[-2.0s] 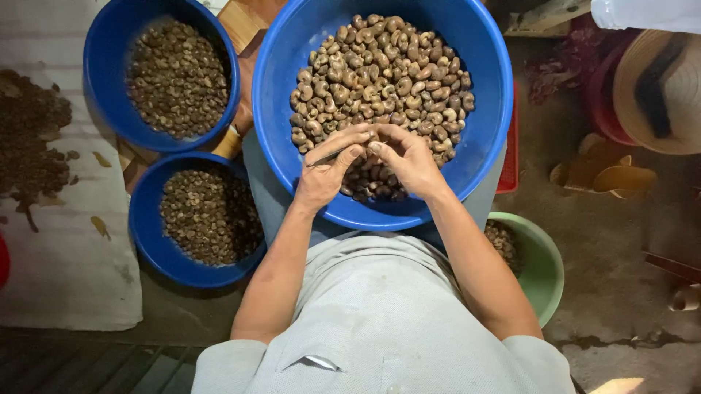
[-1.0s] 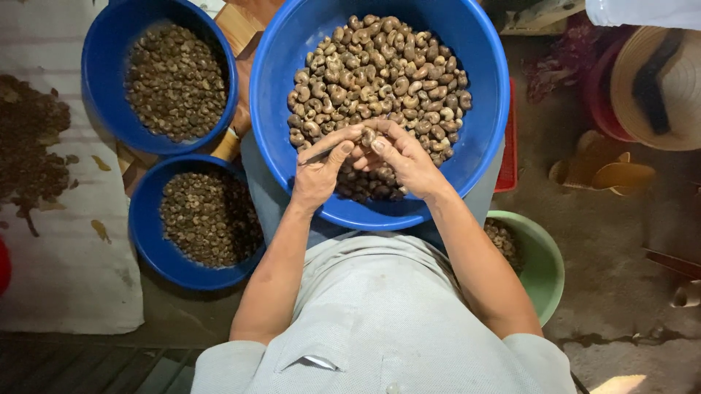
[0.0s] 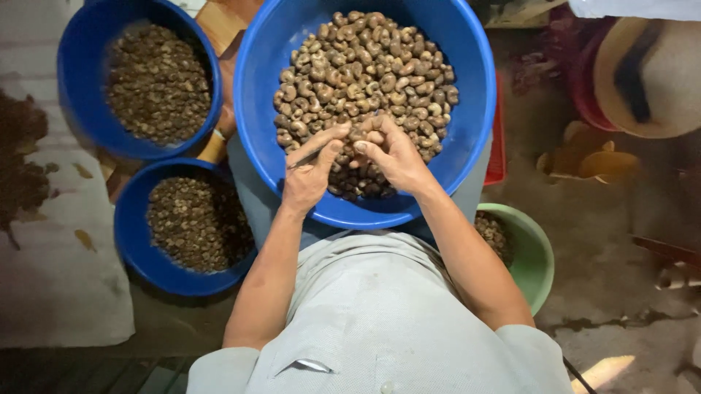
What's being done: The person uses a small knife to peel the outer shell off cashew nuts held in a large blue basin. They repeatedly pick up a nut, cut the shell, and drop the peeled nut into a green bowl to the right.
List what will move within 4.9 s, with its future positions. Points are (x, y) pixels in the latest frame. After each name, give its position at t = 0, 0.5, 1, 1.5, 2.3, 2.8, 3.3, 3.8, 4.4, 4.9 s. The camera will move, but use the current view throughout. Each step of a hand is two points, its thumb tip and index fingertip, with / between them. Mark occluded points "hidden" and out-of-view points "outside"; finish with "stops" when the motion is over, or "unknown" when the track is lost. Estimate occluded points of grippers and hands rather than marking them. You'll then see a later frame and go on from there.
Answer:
small dark knife: (308, 160) (312, 154) (309, 155) (312, 148) (316, 163) (319, 167) (321, 167) (318, 164) (311, 159) (306, 160)
brown cashew nut: (357, 134) (514, 180) hidden hidden hidden hidden hidden hidden hidden hidden
left hand: (340, 142)/(347, 129) (334, 140)/(345, 131) (331, 138)/(342, 129) (333, 133)/(340, 127) (348, 152)/(361, 141) (351, 156)/(364, 147) (352, 158)/(363, 147) (345, 153)/(359, 143) (342, 146)/(353, 136) (335, 143)/(347, 132)
right hand: (361, 144)/(363, 129) (516, 181)/(527, 182) (509, 188)/(514, 183) (412, 136)/(406, 126) (371, 150)/(366, 129) (372, 156)/(369, 131) (372, 158)/(369, 135) (369, 161)/(365, 136) (366, 154)/(365, 131) (357, 154)/(360, 132)

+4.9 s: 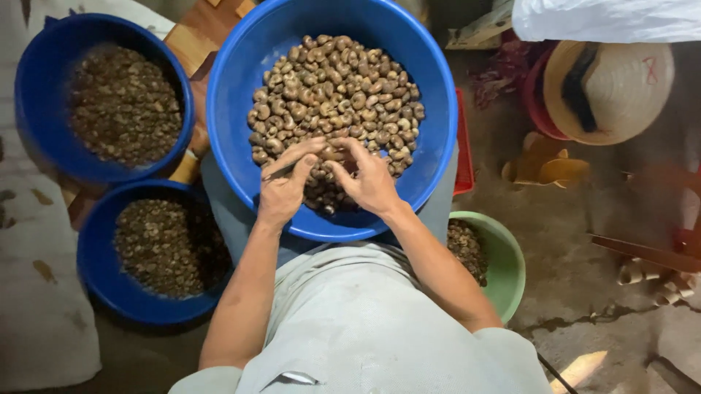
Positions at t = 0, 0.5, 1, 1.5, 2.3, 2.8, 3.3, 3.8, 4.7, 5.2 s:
small dark knife: (283, 173) (284, 174) (287, 177) (283, 177) (285, 177) (287, 175) (286, 176) (291, 178) (288, 175) (304, 177)
brown cashew nut: (332, 153) (331, 149) (333, 149) (333, 151) (334, 150) (335, 147) (334, 150) (338, 152) (369, 141) hidden
right hand: (333, 166)/(335, 145) (339, 159)/(335, 147) (341, 157)/(338, 145) (341, 156)/(333, 144) (346, 152)/(334, 138) (338, 157)/(336, 138) (335, 159)/(333, 140) (338, 159)/(332, 143) (368, 147)/(369, 129) (470, 234)/(478, 235)

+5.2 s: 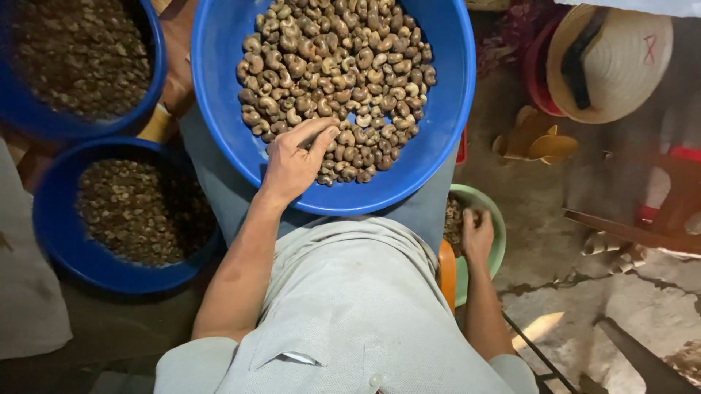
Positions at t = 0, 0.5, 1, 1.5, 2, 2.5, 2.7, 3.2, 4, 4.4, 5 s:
brown cashew nut: hidden hidden hidden (345, 120) (343, 128) (344, 131) (343, 130) (344, 129) (347, 132) (365, 127) hidden
left hand: (328, 125)/(339, 118) (321, 120)/(327, 111) (323, 121)/(328, 115) (327, 130)/(338, 117) (326, 130)/(338, 120) (332, 132)/(341, 121) (334, 131)/(343, 120) (330, 128)/(342, 118) (333, 137)/(345, 125) (332, 136)/(338, 125) (326, 129)/(336, 121)
right hand: (467, 209)/(474, 210) (421, 128)/(421, 111) (358, 141)/(365, 133) (347, 128)/(348, 108) (345, 134)/(348, 112) (342, 136)/(343, 111) (344, 134)/(344, 108) (347, 136)/(348, 108) (354, 140)/(351, 113) (367, 136)/(363, 113) (460, 217)/(475, 210)

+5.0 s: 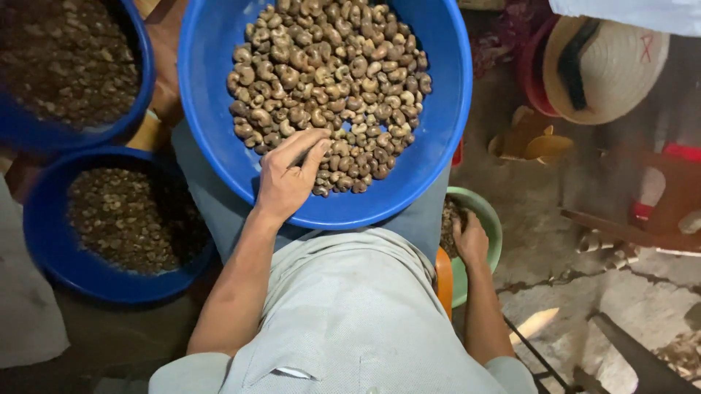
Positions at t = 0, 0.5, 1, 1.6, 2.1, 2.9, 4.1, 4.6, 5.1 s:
small dark knife: (299, 160) (295, 156) (289, 154) (274, 158) (273, 161) (270, 160) (273, 158) stops
left hand: (321, 140)/(330, 130) (317, 138)/(322, 126) (307, 134)/(315, 121) (302, 139)/(313, 119) (303, 142)/(315, 123) (302, 139)/(310, 120) (303, 137)/(316, 121) (308, 138)/(319, 125) (310, 140)/(319, 126)
right hand: (455, 220)/(470, 212) (382, 106)/(374, 94) (352, 115)/(356, 104) (330, 129)/(316, 106) (329, 138)/(322, 110) (324, 137)/(317, 110) (325, 137)/(316, 117) (331, 129)/(317, 106) (333, 129)/(317, 107)

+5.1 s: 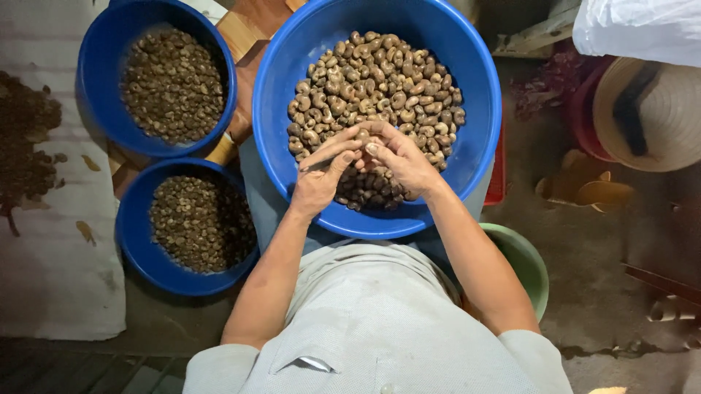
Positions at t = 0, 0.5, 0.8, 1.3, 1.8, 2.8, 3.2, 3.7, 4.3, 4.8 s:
small dark knife: (320, 165) (323, 158) (325, 156) (327, 151) (320, 149) (318, 155) stops
brown cashew nut: (363, 136) (524, 177) hidden hidden hidden hidden hidden hidden hidden hidden
left hand: (349, 152)/(359, 140) (353, 146)/(358, 141) (353, 146)/(357, 141) (348, 138)/(353, 133) (343, 136)/(350, 128) (344, 141)/(356, 129) (350, 142)/(361, 130) (342, 140)/(353, 127) (351, 145)/(360, 132) (347, 145)/(357, 132)
right hand: (371, 145)/(360, 127) (525, 178)/(525, 171) (507, 236)/(518, 243) (388, 147)/(385, 138) (361, 146)/(360, 128) (362, 144)/(364, 128) (364, 141)/(363, 126) (364, 142)/(365, 129) (376, 135)/(369, 134) (377, 133)/(371, 133)

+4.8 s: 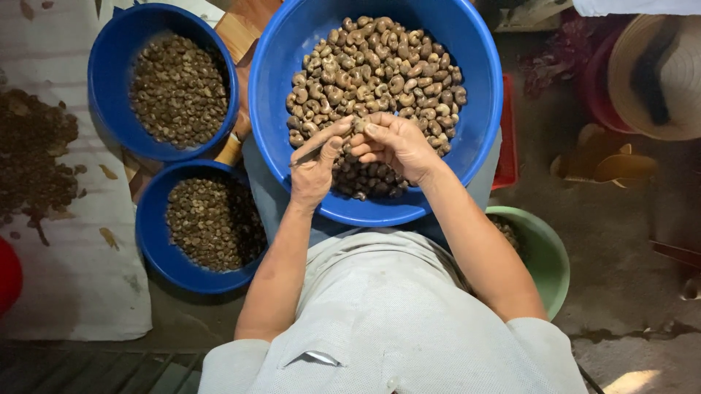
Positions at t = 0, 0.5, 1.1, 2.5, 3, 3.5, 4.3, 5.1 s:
small dark knife: (310, 154) (313, 154) (311, 153) (311, 154) (320, 154) (324, 149) (319, 159) (321, 162)
brown cashew nut: (358, 125) (356, 123) (356, 123) (420, 123) hidden hidden hidden hidden
left hand: (339, 139)/(348, 125) (335, 136)/(345, 122) (334, 137)/(346, 124) (335, 136)/(348, 124) (341, 139)/(350, 127) (345, 136)/(353, 129) (347, 146)/(358, 132) (352, 149)/(361, 137)
right hand: (370, 125)/(364, 125) (365, 127)/(362, 115) (363, 130)/(360, 112) (418, 127)/(425, 117) (505, 231)/(526, 232) (417, 131)/(414, 117) (365, 146)/(364, 122) (364, 150)/(365, 126)

